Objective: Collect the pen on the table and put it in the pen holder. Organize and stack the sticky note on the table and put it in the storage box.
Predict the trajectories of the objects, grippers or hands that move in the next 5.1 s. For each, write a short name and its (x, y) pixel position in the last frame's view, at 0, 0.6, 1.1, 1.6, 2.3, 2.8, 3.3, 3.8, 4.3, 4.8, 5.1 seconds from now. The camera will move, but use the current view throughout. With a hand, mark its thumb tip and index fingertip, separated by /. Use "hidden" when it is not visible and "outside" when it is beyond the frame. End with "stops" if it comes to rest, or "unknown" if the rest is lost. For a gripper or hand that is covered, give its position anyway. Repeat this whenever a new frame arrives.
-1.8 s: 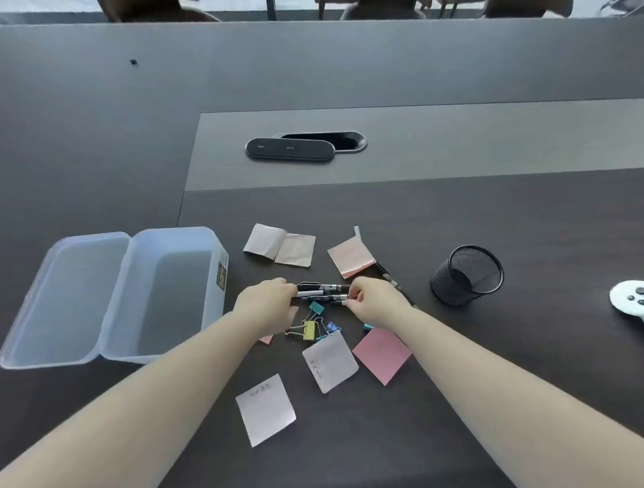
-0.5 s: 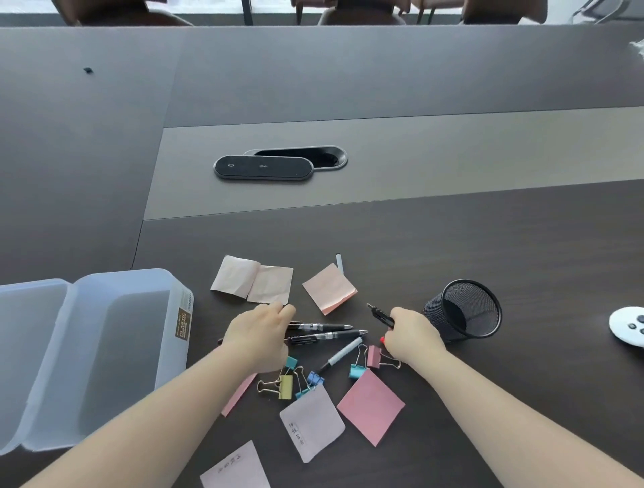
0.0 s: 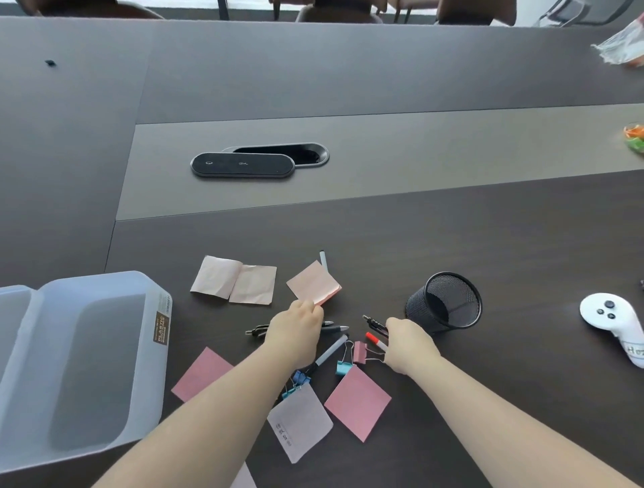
black click pen: (327, 328) (249, 274) (227, 275) (231, 270) (227, 266) (270, 227) (461, 222) (452, 250) (443, 271) stops
black pen with metal clip: (378, 327) (320, 334) (316, 359) (323, 278) (323, 250) (386, 215) (488, 242) (477, 266) (470, 271) (463, 276) (463, 276)
red-capped pen: (376, 341) (341, 346) (311, 349) (327, 273) (320, 259) (377, 217) (476, 243) (467, 268) (446, 295) stops
white pen with black cap: (328, 353) (328, 353) (309, 365) hidden hidden hidden hidden hidden hidden hidden hidden
white-barrelled pen: (323, 261) (323, 261) (323, 261) (323, 261) (319, 264) (372, 224) (471, 245) (452, 303) hidden hidden hidden
peach-pink sticky note: (314, 283) (314, 283) (314, 283) (314, 283) (314, 283) (314, 283) (314, 283) (314, 283) (314, 283) (314, 283) (298, 293)
left hand: (306, 329)/(315, 314) (246, 282)/(252, 281) (232, 274)/(228, 282) (236, 270)/(234, 282) (238, 262)/(226, 281) (290, 207)/(275, 236) (482, 206)/(463, 232) (469, 240)/(455, 252) (392, 203)/(386, 206) (228, 271)/(220, 275) (228, 270)/(192, 262)
right hand: (386, 343)/(391, 335) (342, 339)/(331, 335) (340, 351)/(318, 345) (326, 284)/(324, 283) (322, 267)/(328, 266) (364, 210)/(375, 222) (461, 236)/(472, 247) (462, 253)/(465, 250) (459, 229)/(454, 219) (335, 257)/(336, 256) (301, 285)/(318, 267)

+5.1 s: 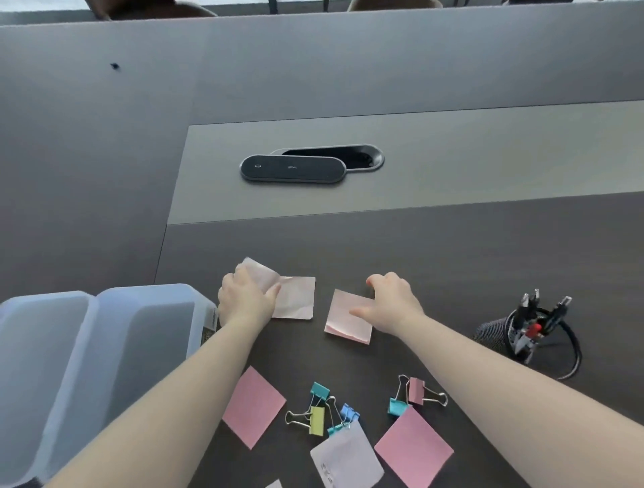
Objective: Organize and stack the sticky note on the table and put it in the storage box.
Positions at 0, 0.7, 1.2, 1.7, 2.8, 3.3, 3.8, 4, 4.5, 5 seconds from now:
pale pink creased sticky note: (260, 275) (269, 266) (320, 316) (323, 328) (339, 313) (339, 305) (260, 350) (257, 380) (275, 400) (268, 388)
pale beige sticky note: (295, 298) (295, 298) (328, 329) (326, 343) hidden hidden hidden hidden hidden hidden
peach-pink sticky note: (349, 316) (372, 304) (389, 313) (368, 339) (347, 318) (346, 312) (259, 371) (254, 407) (275, 426) (264, 421)
bright pink sticky note: (253, 407) (253, 407) (253, 407) (253, 407) (253, 407) (253, 407) (253, 407) (253, 407) (262, 386) (256, 381)
bright pink sticky note: (414, 447) (414, 447) (414, 447) (414, 447) (414, 447) (414, 447) (414, 447) (414, 447) (401, 449) (378, 446)
left hand: (275, 283)/(239, 272) (268, 260)/(258, 265) (318, 299)/(294, 272) (328, 312)/(323, 301) (336, 318)/(334, 303) (329, 308)/(334, 304) (249, 364)/(251, 360) (245, 396)/(241, 395) (259, 414)/(245, 393) (253, 411)/(251, 389)
right hand: (353, 306)/(370, 285) (390, 303)/(389, 303) (402, 311)/(398, 308) (374, 327)/(373, 326) (359, 311)/(359, 304) (361, 308)/(355, 308) (382, 368)/(382, 356) (394, 430)/(413, 404) (402, 462)/(426, 416) (377, 438)/(395, 444)

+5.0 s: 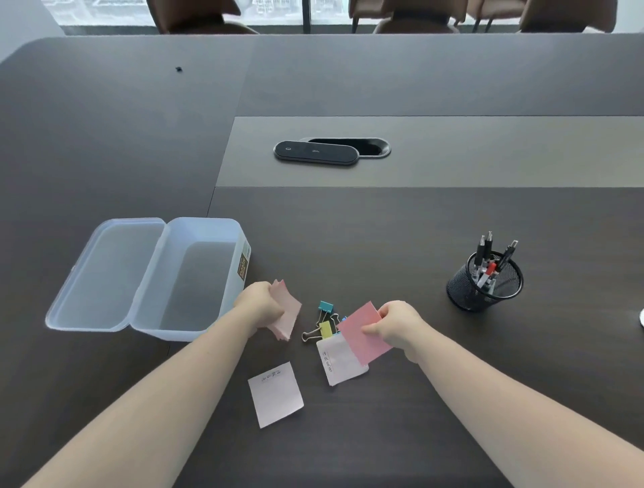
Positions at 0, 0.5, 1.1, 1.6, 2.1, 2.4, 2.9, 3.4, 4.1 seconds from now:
pale pink creased sticky note: (285, 309) (276, 358) (281, 385) (268, 328) hidden hidden hidden hidden hidden
peach-pink sticky note: (285, 309) (276, 358) (281, 385) (268, 328) hidden hidden hidden hidden hidden
bright pink sticky note: (279, 290) (262, 334) (263, 368) (246, 314) hidden hidden hidden hidden hidden
bright pink sticky note: (364, 333) (336, 363) (335, 369) (321, 321) (343, 259) (344, 249) (344, 252) (344, 254) (300, 210)
pale lilac sticky note with writing: (340, 360) (334, 353) (327, 344) (319, 296) hidden hidden hidden hidden hidden
pale lilac sticky note with writing: (276, 394) (276, 394) (294, 398) (277, 350) hidden hidden hidden hidden hidden
left hand: (276, 309)/(275, 298) (272, 367)/(270, 359) (267, 398)/(263, 388) (268, 337)/(263, 318) (332, 268)/(337, 257) (329, 229)/(332, 240) (330, 229)/(332, 242) (330, 224)/(333, 255) (277, 209)/(287, 215)
right hand: (365, 329)/(376, 329) (328, 360)/(340, 352) (340, 360)/(343, 343) (321, 318)/(320, 310) (353, 266)/(354, 244) (349, 255)/(350, 249) (342, 262)/(351, 236) (349, 263)/(345, 251) (338, 231)/(346, 218)

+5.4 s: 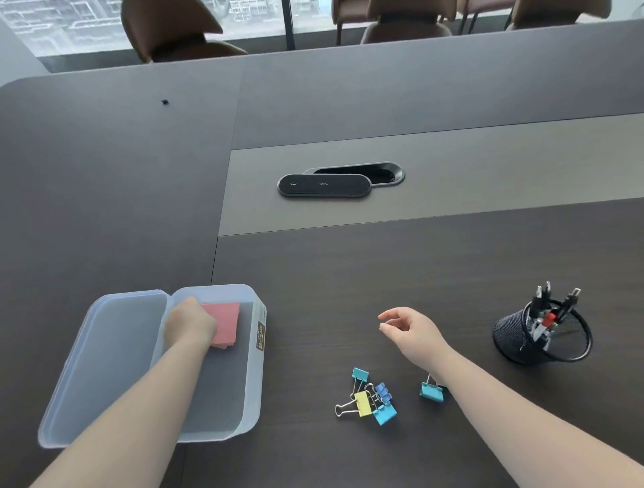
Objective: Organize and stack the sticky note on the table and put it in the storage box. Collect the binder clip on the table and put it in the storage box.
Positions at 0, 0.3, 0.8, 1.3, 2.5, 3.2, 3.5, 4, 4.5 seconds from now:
yellow binder clip: (362, 403) (362, 403) (362, 403) (359, 415) (347, 397) hidden hidden hidden hidden
blue binder clip: (383, 392) (383, 392) (383, 392) (383, 392) (378, 389) (405, 373) (413, 367) (369, 338) (207, 373)
turquoise binder clip: (385, 414) (385, 414) (385, 414) (385, 414) (381, 415) (401, 402) (400, 398) hidden hidden
turquoise binder clip: (432, 392) (432, 392) (432, 391) (416, 398) hidden hidden hidden hidden hidden
left hand: (192, 324)/(195, 318) (215, 298)/(210, 303) (364, 363)/(358, 345) (351, 380)/(357, 371) (349, 406)/(339, 392) (411, 406)/(380, 378) (408, 397)/(392, 383) (312, 312)/(294, 325) (182, 384)/(175, 401)
right hand: (382, 324)/(378, 321) (380, 327)/(375, 325) (427, 398)/(423, 367) (424, 406)/(423, 388) (366, 394)/(385, 385) (407, 366)/(427, 372) (417, 360)/(438, 369) (374, 332)/(394, 339) (207, 365)/(210, 362)

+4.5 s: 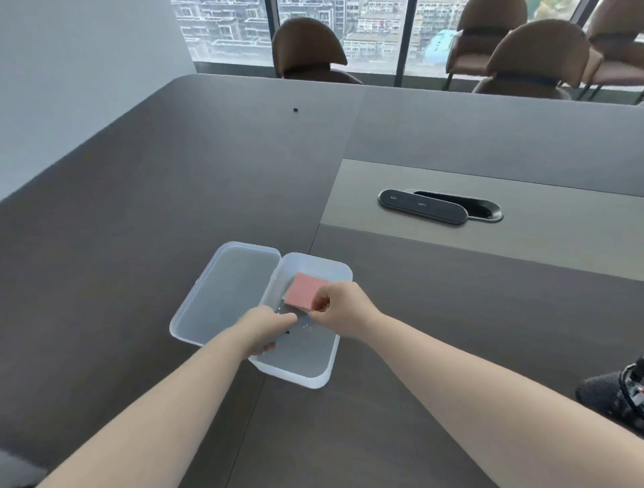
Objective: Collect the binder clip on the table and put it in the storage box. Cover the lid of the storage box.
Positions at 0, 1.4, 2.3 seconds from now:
blue binder clip: (307, 322) (303, 354) (303, 354)
translucent storage box lid: (225, 292) (241, 295) (261, 279)
left hand: (289, 322)/(282, 333) (216, 269)/(197, 268) (287, 233)/(256, 239)
right hand: (315, 312)/(316, 312) (338, 288)/(354, 290) (373, 281)/(370, 287)

